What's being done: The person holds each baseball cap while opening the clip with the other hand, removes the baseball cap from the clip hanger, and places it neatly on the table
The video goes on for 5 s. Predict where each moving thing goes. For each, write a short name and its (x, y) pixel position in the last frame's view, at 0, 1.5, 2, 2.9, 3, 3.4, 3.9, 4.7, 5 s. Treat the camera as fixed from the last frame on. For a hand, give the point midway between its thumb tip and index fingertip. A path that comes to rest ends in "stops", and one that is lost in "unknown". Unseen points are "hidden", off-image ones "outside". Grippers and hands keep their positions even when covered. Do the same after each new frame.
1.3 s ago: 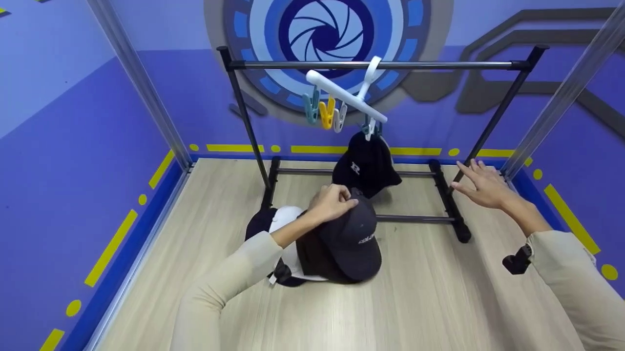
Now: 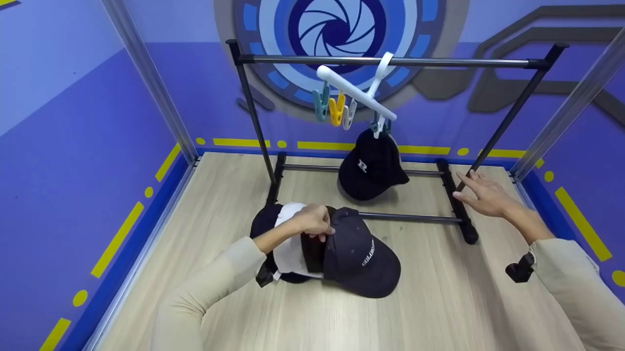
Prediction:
black cap with R logo: (370, 166) (370, 166) (379, 168) (381, 181) (381, 181) (379, 188) (386, 188) (384, 193) (391, 189)
white clip hanger: (359, 96) (359, 96) (360, 95) (362, 93) (362, 93) (364, 94) (375, 101) stops
left hand: (334, 238) (372, 127) (382, 133) (386, 134) (386, 134) (384, 134) (379, 131) (325, 154) (311, 161)
right hand: (457, 187) (424, 182) (404, 157) (394, 155) (395, 156) (396, 163) stops

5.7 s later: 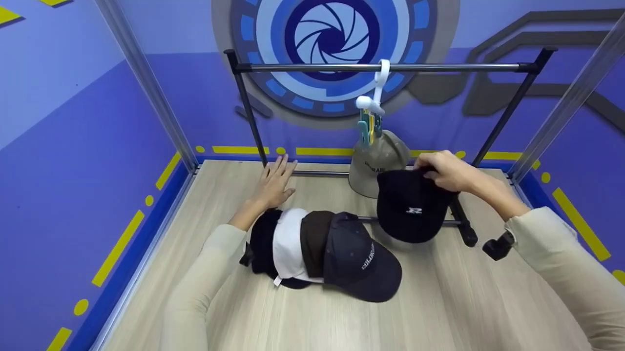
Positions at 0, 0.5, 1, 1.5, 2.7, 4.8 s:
black cap with R logo: (412, 205) (415, 243) (408, 272) (396, 267) (387, 265) (388, 264)
left hand: (300, 178) (298, 182) (299, 185) (299, 189) (312, 187) unknown
right hand: (422, 176) (434, 211) (419, 233) (382, 228) (363, 223) (416, 217)

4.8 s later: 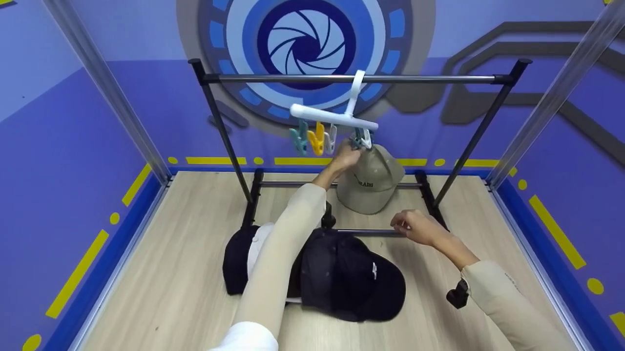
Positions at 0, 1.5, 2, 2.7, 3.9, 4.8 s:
beige baseball cap: (370, 179) (388, 199) (386, 199) (383, 199) (388, 210) (408, 237)
white clip hanger: (338, 119) (342, 114) (337, 115) (354, 118) stops
right hand: (397, 229) (400, 179) (398, 183) (392, 181) (403, 182) (434, 203)

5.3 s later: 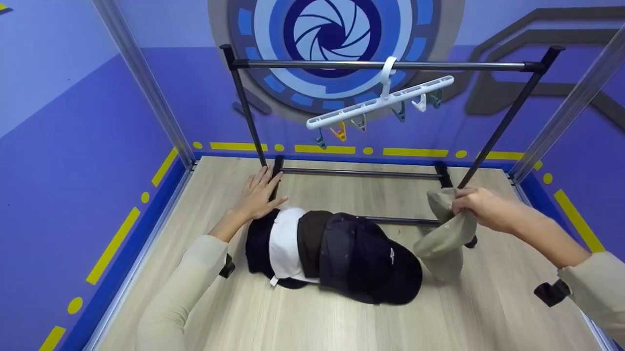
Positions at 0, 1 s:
beige baseball cap: (445, 237) (414, 266)
right hand: (462, 216) (399, 241)

